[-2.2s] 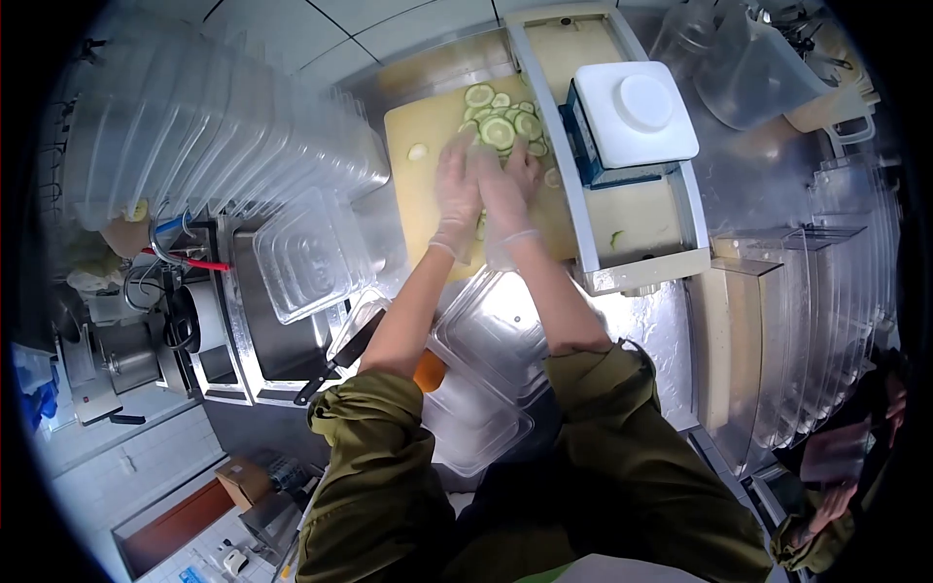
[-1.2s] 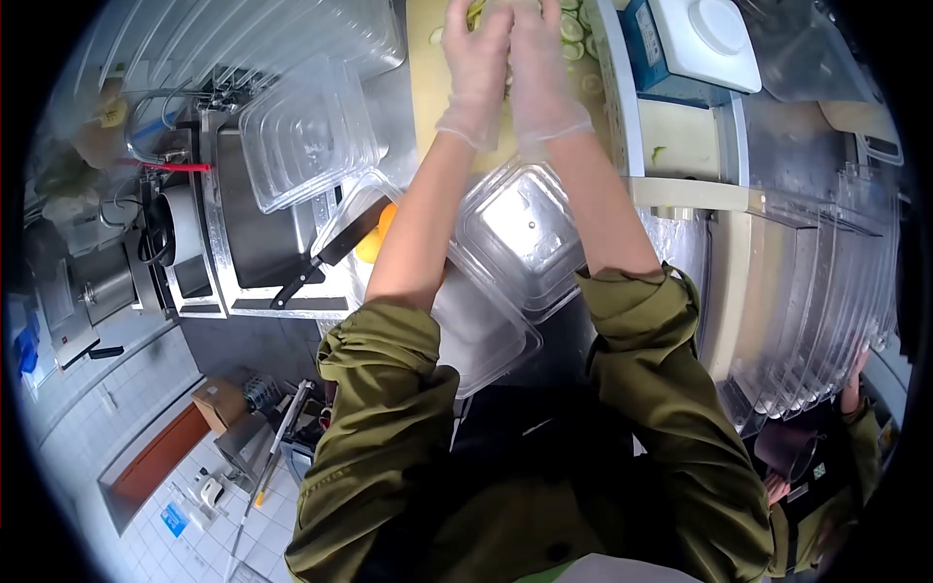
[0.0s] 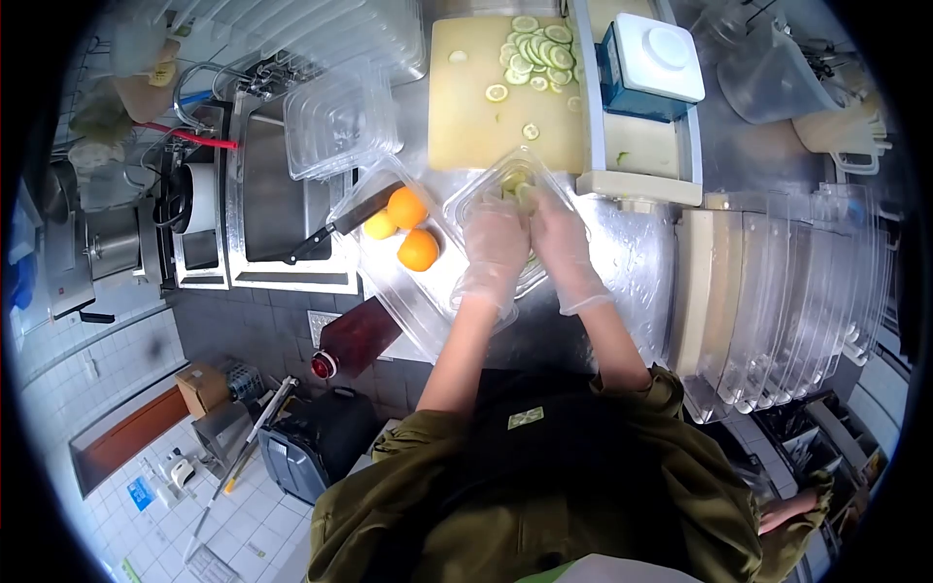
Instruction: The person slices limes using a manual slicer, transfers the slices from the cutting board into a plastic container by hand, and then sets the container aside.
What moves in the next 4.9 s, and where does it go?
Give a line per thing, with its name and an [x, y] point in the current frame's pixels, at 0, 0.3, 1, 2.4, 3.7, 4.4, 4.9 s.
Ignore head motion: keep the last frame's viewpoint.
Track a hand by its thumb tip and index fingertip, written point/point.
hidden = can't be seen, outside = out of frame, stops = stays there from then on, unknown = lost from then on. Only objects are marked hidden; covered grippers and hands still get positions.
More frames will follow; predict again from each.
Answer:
manual mandoline slicer: [639, 90] [639, 90] [639, 90] [639, 90] [628, 94] [605, 97] [558, 85]
white slicer pusher lid with knob: [659, 57] [659, 57] [659, 57] [659, 57] [649, 56] [624, 57] [565, 45]
clear square plastic container: [507, 219] [507, 219] [512, 216] [524, 215] [528, 223] [596, 297] [592, 296]
bunch of lime slices: [518, 192] [521, 212] [513, 218] [513, 218] hidden hidden hidden
bunch of lime slices: [536, 52] [536, 52] [536, 52] [501, 34] [528, 224] [595, 293] [593, 293]
left hand: [520, 204]/[507, 206] [519, 201]/[512, 200] [507, 17]/[502, 24] [510, 26]/[492, 23] [486, 191]/[482, 171] [550, 287]/[545, 274] [526, 207]/[508, 185]
right hand: [540, 205]/[528, 186] [550, 214]/[539, 196] [540, 220]/[534, 203] [653, 206]/[631, 207] [664, 162]/[674, 135] [637, 170]/[652, 130] [605, 151]/[601, 124]

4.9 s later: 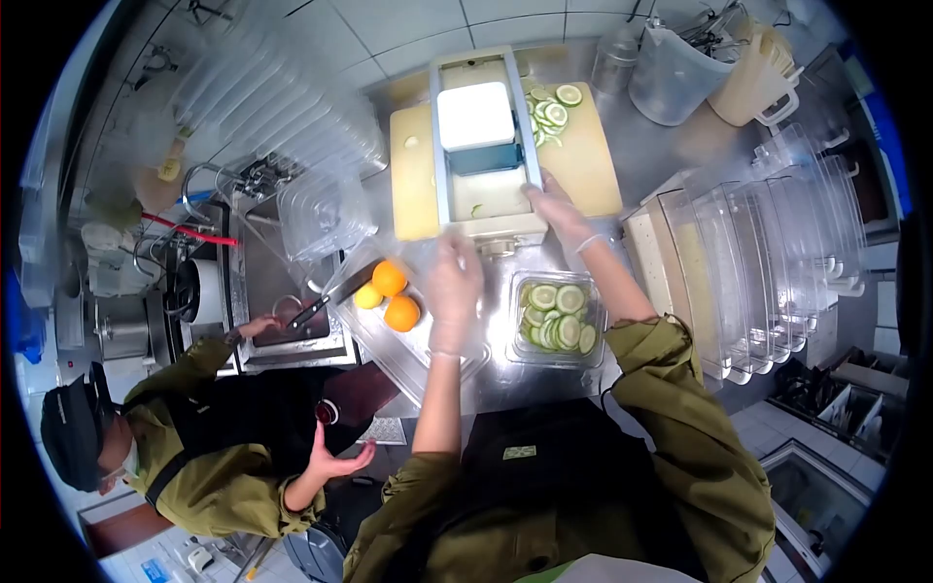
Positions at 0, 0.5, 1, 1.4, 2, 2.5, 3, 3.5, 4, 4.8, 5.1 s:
bunch of lime slices: [547, 117] [547, 117] [547, 117] [547, 117] [544, 128] [543, 126] [553, 123] [565, 116] [565, 255] [546, 322] [544, 318]
left hand: [470, 247]/[455, 235] [454, 205]/[436, 178] [452, 209]/[435, 181] [454, 209]/[437, 182] [459, 211]/[438, 178] [460, 210]/[440, 177] [461, 210]/[440, 177] [461, 209]/[439, 180] [462, 208]/[439, 185] [454, 196]/[430, 187] [455, 196]/[439, 183]
right hand: [531, 191]/[527, 171] [537, 69]/[539, 69] [525, 77]/[527, 79] [522, 100]/[518, 93] [534, 121]/[534, 96] [528, 126]/[527, 117] [554, 114]/[565, 108] [575, 99]/[574, 92] [573, 236]/[578, 220] [547, 314]/[553, 288] [558, 314]/[542, 291]

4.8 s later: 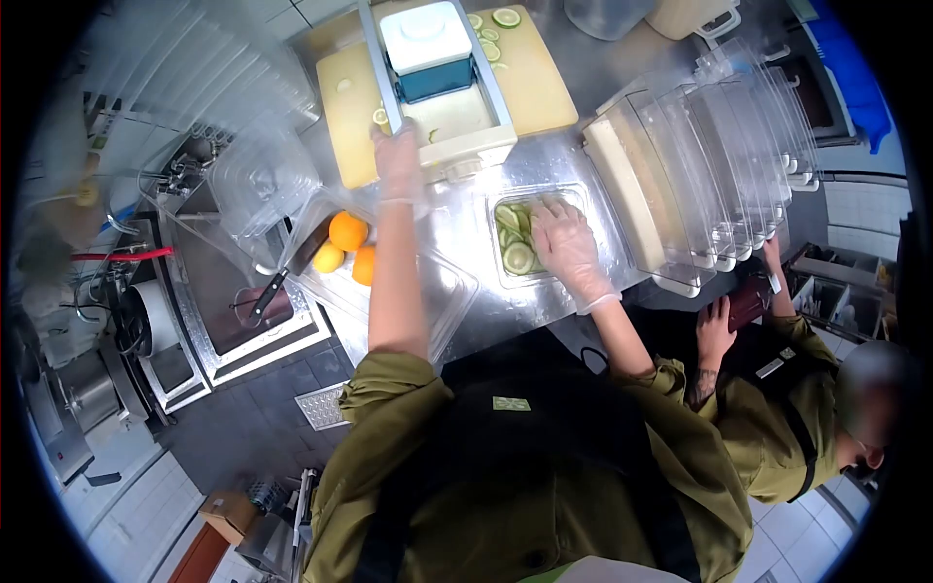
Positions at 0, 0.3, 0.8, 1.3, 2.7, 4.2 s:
manual mandoline slicer: [434, 73] [430, 74] [424, 70] [426, 65] [429, 53] [428, 63]
white slicer pusher lid with knob: [426, 35] [420, 39] [414, 40] [424, 32] outside [410, 11]
left hand: [408, 124]/[376, 123] [410, 124]/[387, 116] [405, 119]/[386, 110] [432, 11]/[398, 7] outside [419, 7]/outside
right hand: [533, 228]/[533, 200] [548, 224]/[528, 203] [503, 119]/[506, 115] [505, 89]/[496, 99] [481, 106]/[489, 93] [487, 87]/[488, 102]

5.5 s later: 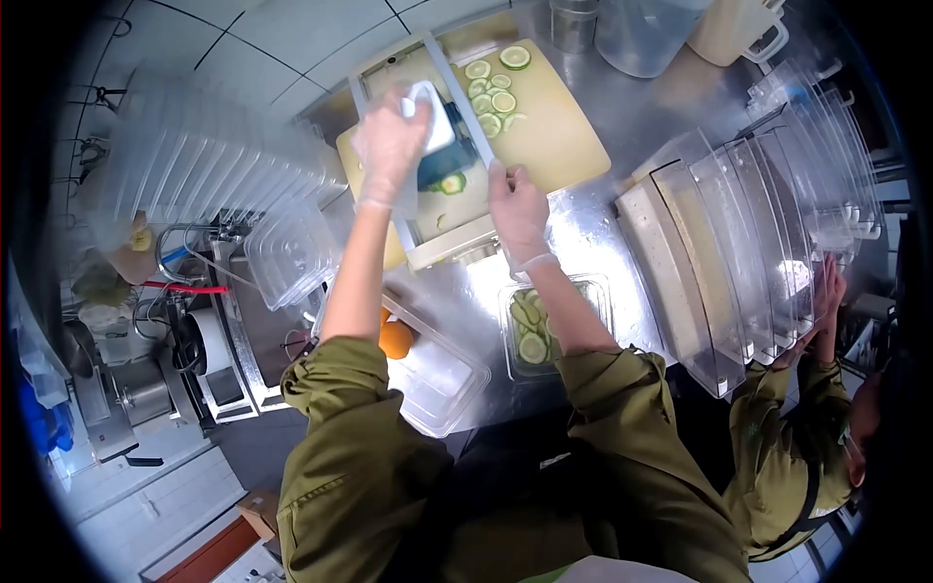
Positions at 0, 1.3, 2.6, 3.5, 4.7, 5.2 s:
white slicer pusher lid with knob: [417, 120] [393, 64] hidden [418, 140] [377, 111] [423, 139]
lime end piece: [452, 184] [452, 184] hidden [495, 177] hidden hidden
left hand: [425, 98]/[407, 92] [400, 47]/[383, 46] [389, 33]/[382, 48] [435, 142]/[407, 109] [389, 102]/[359, 88] [432, 141]/[408, 118]
right hand: [494, 164]/[500, 182] [497, 167]/[502, 182] [458, 198]/[461, 196] [530, 163]/[507, 165] [543, 158]/[541, 155] [499, 173]/[500, 178]

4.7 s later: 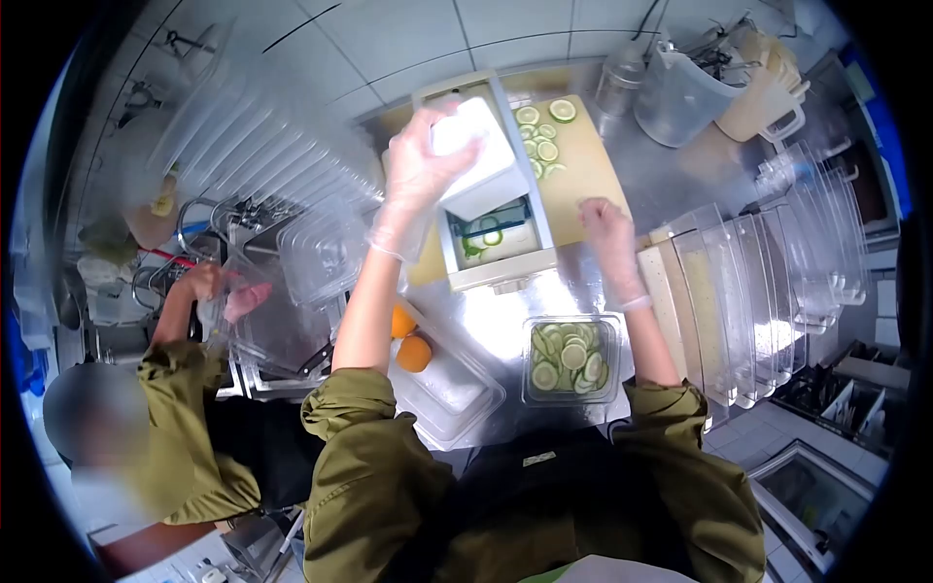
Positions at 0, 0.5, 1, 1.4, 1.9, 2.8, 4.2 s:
white slicer pusher lid with knob: [466, 143] [487, 173] [471, 112] [464, 84] [459, 87] [465, 96] [480, 148]
left hand: [481, 138]/[453, 117] [497, 178]/[478, 152] [481, 107]/[468, 95] [468, 80]/[461, 68] [472, 80]/[458, 69] [478, 87]/[457, 72] [497, 139]/[470, 125]
right hand: [585, 210]/[583, 207] [545, 217]/[541, 221] [542, 214]/[541, 226] [542, 210]/[542, 218] [541, 213]/[542, 224] [540, 216]/[548, 196] [543, 221]/[535, 200]

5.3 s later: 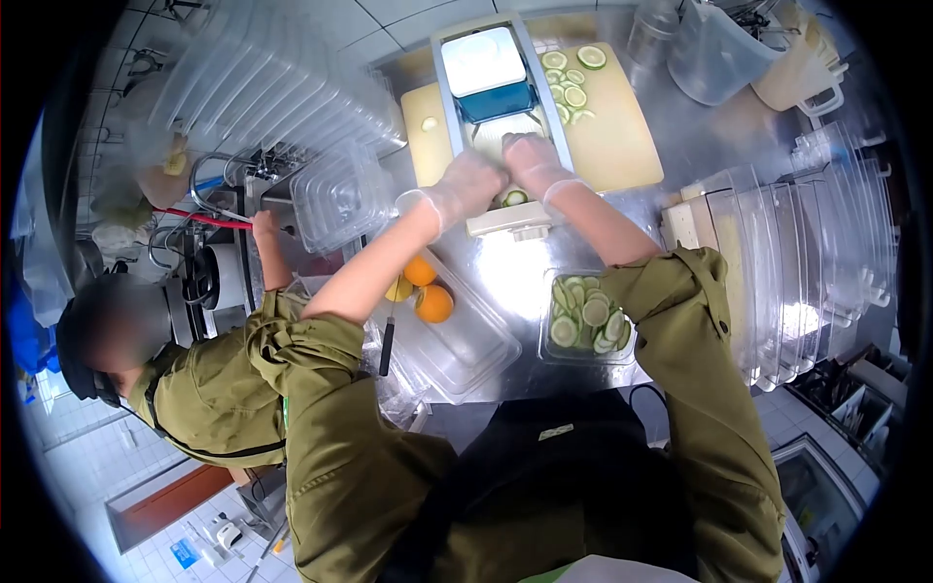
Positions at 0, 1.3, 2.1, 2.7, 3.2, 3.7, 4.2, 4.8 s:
manual mandoline slicer: [496, 117] [496, 117] [497, 115] [510, 114] [600, 129] [627, 128] [623, 132] [631, 129]
white slicer pusher lid with knob: [484, 61] [484, 61] [483, 61] [514, 47] [660, 47] [655, 60] [677, 53] [680, 37]
left hand: [491, 193]/[490, 188] [559, 236]/[571, 226] [475, 174]/[463, 171] [473, 173]/[475, 170] [506, 55]/[503, 44] [520, 48]/[500, 46] [509, 72]/[507, 76] [512, 92]/[508, 92]
right hand: [514, 158]/[512, 151] [644, 304]/[637, 292] [554, 161]/[558, 157] [575, 170]/[569, 169] [655, 213]/[654, 203] [662, 222]/[657, 212] [663, 212]/[661, 202] [660, 215]/[672, 202]

